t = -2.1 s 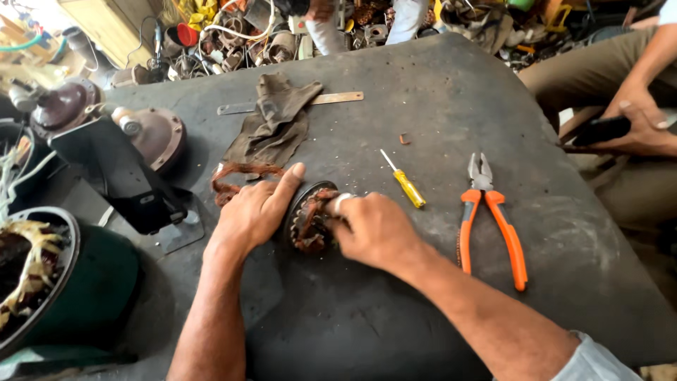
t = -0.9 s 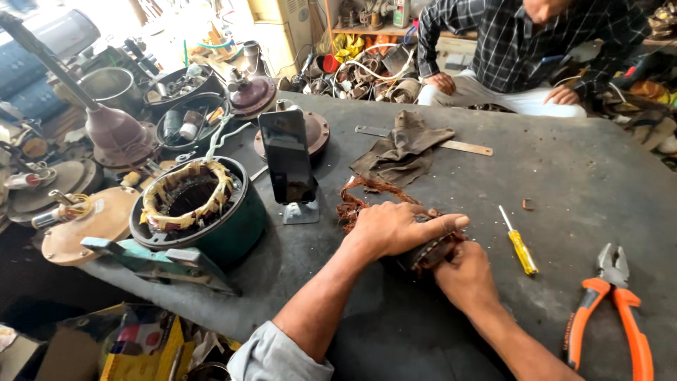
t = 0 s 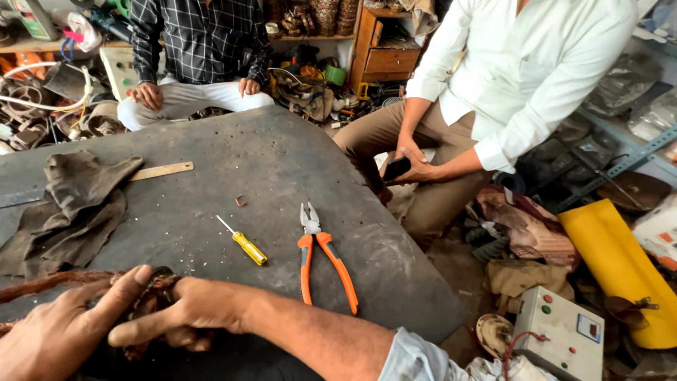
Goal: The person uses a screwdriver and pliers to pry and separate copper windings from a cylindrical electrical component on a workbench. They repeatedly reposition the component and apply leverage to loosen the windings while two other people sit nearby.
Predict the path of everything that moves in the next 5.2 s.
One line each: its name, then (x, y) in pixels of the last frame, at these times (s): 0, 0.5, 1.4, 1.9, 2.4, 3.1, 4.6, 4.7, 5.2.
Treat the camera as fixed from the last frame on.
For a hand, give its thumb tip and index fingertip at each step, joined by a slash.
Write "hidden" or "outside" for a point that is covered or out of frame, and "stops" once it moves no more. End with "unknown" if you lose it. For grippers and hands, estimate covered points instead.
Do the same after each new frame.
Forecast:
motor stator with copper windings: (151, 302) (145, 309) (138, 314) (138, 310) (148, 306) stops
left hand: (119, 314)/(152, 267) (140, 297)/(134, 292) (134, 270)/(127, 279) (132, 268)/(127, 278) (146, 263)/(136, 280) (149, 261)/(142, 285) (155, 263)/(146, 279) (151, 260)/(144, 277) (151, 263)/(141, 282)
right hand: (128, 339)/(154, 339) (108, 359)/(123, 325) (133, 373)/(151, 320) (159, 319)/(157, 304) (146, 308)/(168, 303) (151, 306)/(171, 302) (161, 317)/(154, 321) (159, 318)/(153, 325) (164, 313)/(150, 313)

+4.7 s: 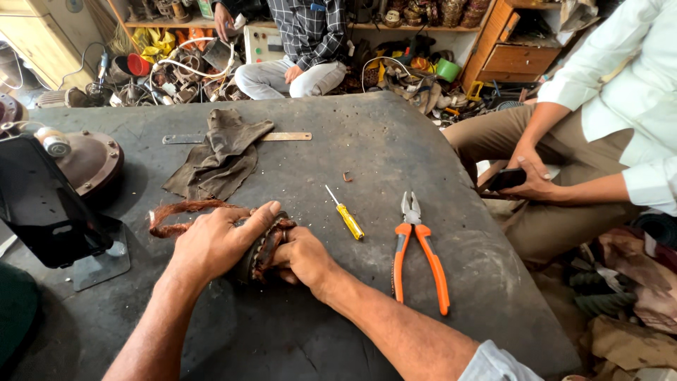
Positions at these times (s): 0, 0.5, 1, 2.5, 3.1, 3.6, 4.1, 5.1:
motor stator with copper windings: (264, 249) (262, 249) (259, 248) (255, 243) (256, 247) (266, 241) (252, 242) (267, 219)
yellow-handled screwdriver: (346, 216) (346, 216) (346, 216) (346, 216) (336, 208) (295, 232) (302, 238) (306, 204)
left hand: (272, 210)/(260, 223) (273, 212)/(258, 226) (263, 208)/(249, 221) (259, 200)/(238, 228) (262, 205)/(261, 200) (257, 205)/(260, 198) (253, 287)/(247, 204) (267, 256)/(247, 180)
right hand: (266, 259)/(260, 263) (270, 257)/(259, 253) (300, 277)/(285, 253) (250, 289)/(266, 251) (335, 223)/(339, 193) (270, 262)/(287, 207) (288, 257)/(272, 204) (296, 214)/(290, 190)

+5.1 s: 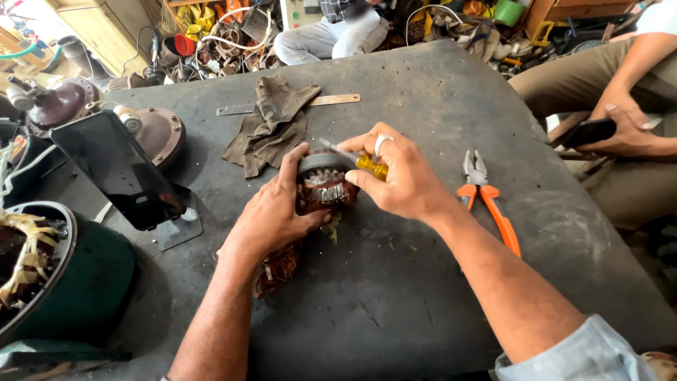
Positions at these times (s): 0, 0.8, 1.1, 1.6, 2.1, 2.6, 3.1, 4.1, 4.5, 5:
motor stator with copper windings: (325, 182) (319, 180) (320, 179) (322, 179) (294, 178) (293, 170) (302, 177) (308, 190) (312, 181) (313, 181)
yellow-handled screwdriver: (366, 164) (364, 198) (368, 197) (363, 202) hidden hidden hidden hidden (337, 202) (355, 201)
left hand: (326, 218)/(303, 144) (329, 220)/(285, 161) (328, 222)/(287, 163) (328, 222)/(287, 163) (310, 207)/(275, 166) (316, 194)/(290, 159) (304, 194)/(279, 156) (311, 210)/(297, 153) (312, 202)/(303, 151) (314, 205)/(303, 151)
right hand: (354, 176)/(347, 151) (361, 207)/(357, 193) (365, 208)/(360, 193) (370, 207)/(357, 197) (347, 210)/(337, 186) (325, 203)/(335, 190) (326, 200)/(329, 203) (322, 204)/(323, 205) (334, 209)/(337, 196) (352, 207)/(356, 197)

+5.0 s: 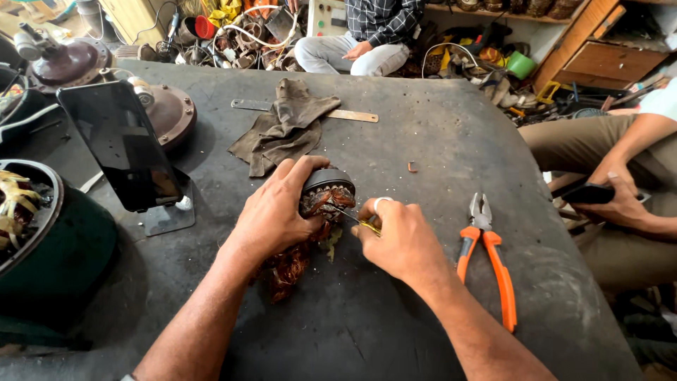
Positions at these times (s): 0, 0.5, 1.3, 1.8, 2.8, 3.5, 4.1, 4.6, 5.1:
yellow-handled screwdriver: (366, 224) (372, 223) (368, 224) (383, 217) (409, 205) (427, 230) stops
right hand: (360, 229)/(364, 220) (361, 229)/(368, 219) (362, 230)/(364, 218) (343, 218)/(345, 216) (402, 208)/(405, 189) (338, 208)/(334, 165) (339, 201)/(339, 159) (331, 205)/(338, 161) (340, 197)/(340, 151)

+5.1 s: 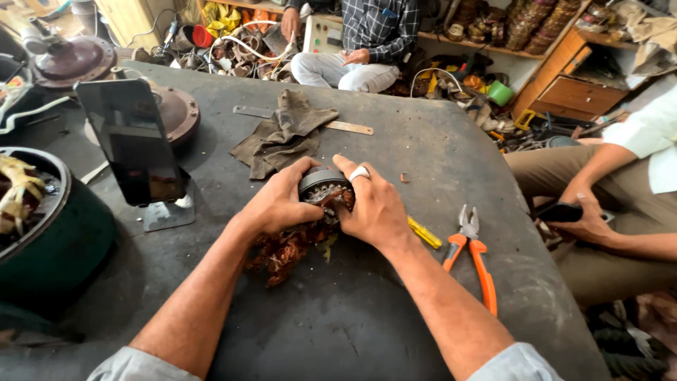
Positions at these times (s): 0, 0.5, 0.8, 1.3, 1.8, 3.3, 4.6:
left hand: (319, 212)/(322, 171) (324, 215)/(324, 172) (320, 218)/(322, 173) (312, 218)/(322, 176) (316, 219)/(324, 173) (310, 231)/(327, 226) (325, 208)/(329, 193)
right hand: (336, 202)/(339, 158) (342, 197)/(340, 162) (353, 216)/(354, 200) (339, 217)/(331, 206) (342, 221)/(340, 214) (343, 205)/(346, 189) (342, 210)/(344, 197)

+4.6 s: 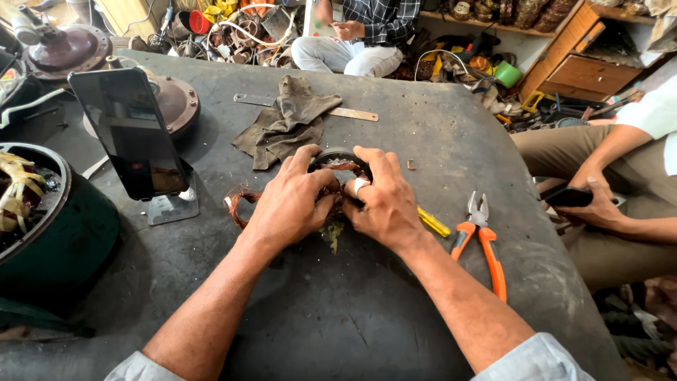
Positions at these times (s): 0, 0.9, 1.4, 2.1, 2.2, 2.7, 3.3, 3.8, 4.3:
motor stator with copper windings: (338, 178) (346, 173) (352, 172) (326, 177) (322, 178) (323, 179) (324, 179) (334, 178) (336, 184)
left hand: (330, 198)/(333, 182) (338, 214)/(347, 198) (332, 197)/(336, 177) (311, 213)/(308, 198) (306, 212)/(309, 198) (309, 210)/(309, 198) (313, 213)/(318, 199) (321, 205)/(326, 194) (331, 205)/(331, 194)
right hand: (348, 200)/(349, 187) (355, 201)/(356, 181) (352, 197)/(350, 178) (347, 211)/(341, 184) (340, 214)/(339, 195) (340, 217)/(332, 198) (338, 202)/(340, 196) (347, 197)/(347, 183) (375, 194)/(365, 181)

